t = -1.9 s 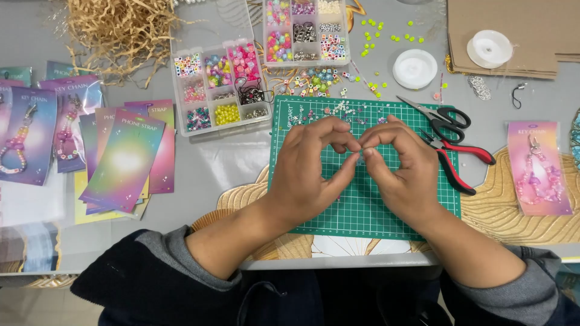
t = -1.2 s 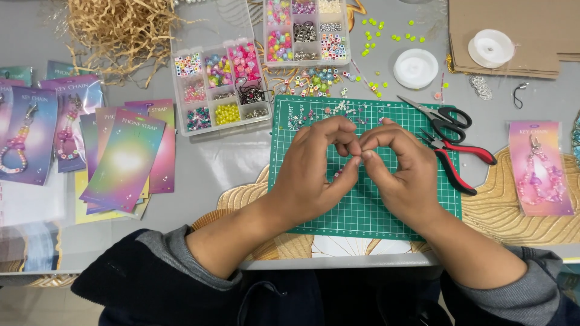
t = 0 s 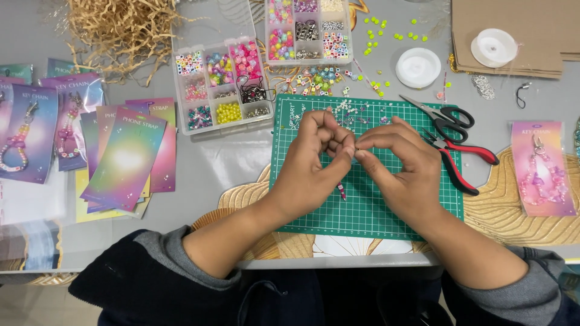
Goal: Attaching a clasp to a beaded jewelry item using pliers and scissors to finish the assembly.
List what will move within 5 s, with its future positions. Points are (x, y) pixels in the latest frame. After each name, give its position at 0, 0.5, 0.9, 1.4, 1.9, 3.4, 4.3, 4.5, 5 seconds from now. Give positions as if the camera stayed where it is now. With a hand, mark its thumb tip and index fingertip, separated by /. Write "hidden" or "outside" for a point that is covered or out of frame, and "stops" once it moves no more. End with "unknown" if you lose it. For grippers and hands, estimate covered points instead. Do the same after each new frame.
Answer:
red-handled round-nose pliers: (450, 149) (450, 149) (450, 149) (456, 163) (472, 113) (410, 171) (402, 170) (406, 168) (410, 171)
left hand: (346, 150)/(339, 127) (347, 150)/(336, 129) (346, 148)/(330, 134) (347, 152)/(332, 139) (348, 153)/(335, 139) (354, 171)/(345, 151) (350, 176)/(343, 151) (350, 177)/(344, 153) (353, 180)/(350, 157)
right hand: (357, 150)/(357, 147) (362, 150)/(364, 140) (406, 136)/(414, 125) (472, 196)/(483, 157) (560, 140)/(492, 49) (459, 207)/(463, 143) (453, 200)/(451, 141) (462, 193)/(456, 136) (471, 196)/(464, 133)

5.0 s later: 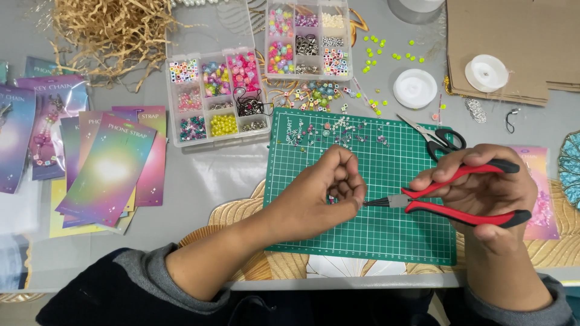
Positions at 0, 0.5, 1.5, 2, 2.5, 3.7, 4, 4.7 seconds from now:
red-handled round-nose pliers: (418, 200) (421, 201) (433, 202) (441, 206) (443, 211) (441, 217) stops
pink and blue beaded strand: (333, 198) (340, 201) (344, 200) (348, 205) (349, 208) (344, 211) stops
left hand: (356, 204)/(354, 180) (359, 202)/(365, 193) (373, 202)/(382, 194) (374, 210)/(384, 201) (378, 221)/(386, 208) (373, 211)/(383, 208) stops
right hand: (478, 229)/(472, 164) (484, 227)/(475, 162) (504, 232)/(500, 169) (521, 235)/(506, 168) (528, 238)/(508, 171) (513, 265)/(516, 195) (515, 262)/(518, 196) (525, 266)/(521, 194)

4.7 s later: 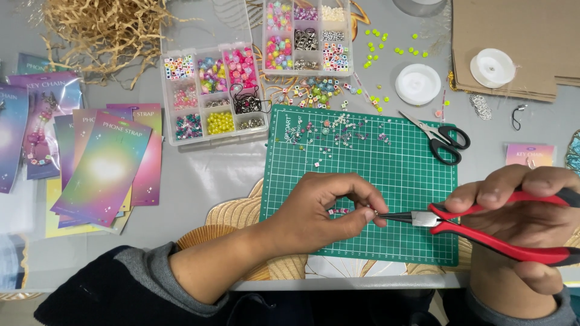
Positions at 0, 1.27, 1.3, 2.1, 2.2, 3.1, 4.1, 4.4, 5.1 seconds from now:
red-handled round-nose pliers: (448, 219) (458, 219) (458, 219) (456, 223) (457, 223) (456, 226) (454, 226) (453, 227) (454, 231)
left hand: (375, 214)/(383, 211) (379, 219)/(388, 211) (379, 219)/(388, 211) (379, 219)/(387, 211) (380, 218)/(388, 212) (378, 218)/(384, 215) (381, 224)/(387, 212) (382, 228)/(386, 214) (378, 225)/(378, 224)
right hand: (532, 270)/(530, 195) (540, 264)/(548, 194) (539, 263)/(548, 194) (537, 270)/(544, 201) (537, 270)/(546, 201) (538, 269)/(544, 199) (536, 275)/(542, 204) stops

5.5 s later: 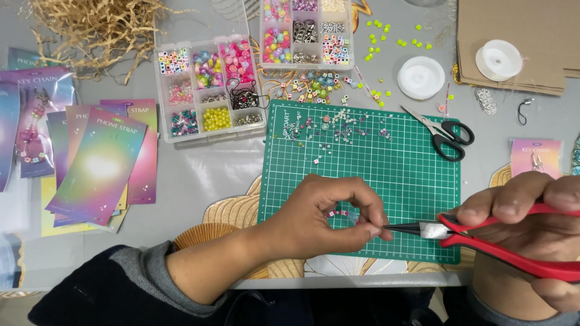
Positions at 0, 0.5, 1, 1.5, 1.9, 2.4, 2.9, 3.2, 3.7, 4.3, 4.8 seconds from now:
red-handled round-nose pliers: (459, 231) (466, 237) (468, 247) (453, 248) (461, 247) (464, 250) (453, 247) (450, 246) (449, 246) (450, 245) (466, 233)
left hand: (380, 229)/(377, 228) (387, 247)/(380, 236) (384, 246)/(380, 241) (382, 242)/(375, 238) (385, 242)/(382, 236) (384, 239)/(381, 239) (382, 235)/(379, 234) (381, 233)/(379, 232) (381, 231)/(376, 230) (381, 230)/(378, 229) (385, 231)/(382, 225)
right hand: (550, 285)/(555, 204) (573, 298)/(562, 209) (574, 301)/(561, 213) (551, 293)/(540, 216) (566, 302)/(547, 207) (565, 303)/(550, 210) (547, 283)/(532, 212) (538, 282)/(529, 210) (537, 284)/(529, 211) (536, 282)/(529, 210) (568, 286)/(550, 198)

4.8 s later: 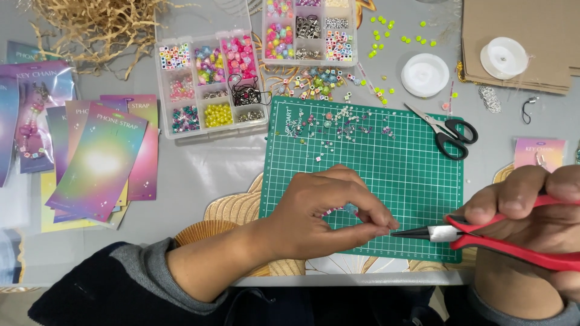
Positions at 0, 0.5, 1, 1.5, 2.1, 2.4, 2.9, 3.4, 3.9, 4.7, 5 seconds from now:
left hand: (387, 230)/(384, 224) (388, 233)/(389, 224) (389, 236)/(391, 222) (389, 236)/(395, 216) (380, 221)/(394, 226) (383, 224)/(391, 228) (383, 225)/(388, 222) (380, 221)/(392, 217) (382, 225)/(387, 219) (378, 225)/(377, 223) (379, 228)/(377, 227)
right hand: (572, 287)/(555, 197) (575, 274)/(565, 187) outside/(563, 187) (576, 277)/(565, 190) (577, 280)/(564, 190) (579, 280)/(564, 189) (576, 282)/(564, 191) (577, 281)/(566, 191) (577, 288)/(562, 192) (572, 284)/(558, 191) (574, 285)/(557, 193)

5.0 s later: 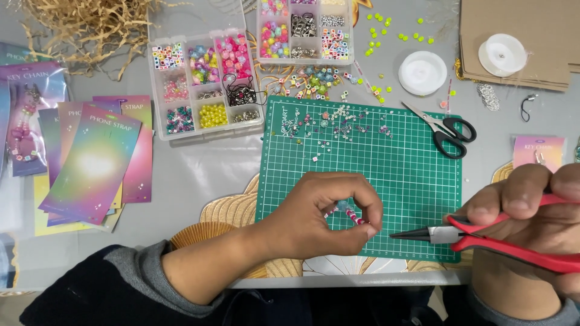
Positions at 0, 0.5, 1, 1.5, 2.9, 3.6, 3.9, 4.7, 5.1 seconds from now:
pink and blue beaded strand: (342, 206) (343, 208) (347, 212) (348, 221) (346, 210) (347, 211) (349, 216) stops
left hand: (377, 229)/(375, 228) (381, 231)/(380, 227) (383, 228)/(391, 210) (373, 228)/(375, 222) (382, 233)/(375, 222) (385, 240)/(376, 233) (385, 241)/(375, 235) (384, 237)/(375, 234) (385, 233)/(373, 227)
right hand: (575, 286)/(558, 192) outside/(563, 189) outside/(577, 189) outside/(563, 197) (569, 278)/(558, 207) outside/(565, 192) outside/(561, 191) (573, 272)/(546, 210) (560, 229)/(528, 210)

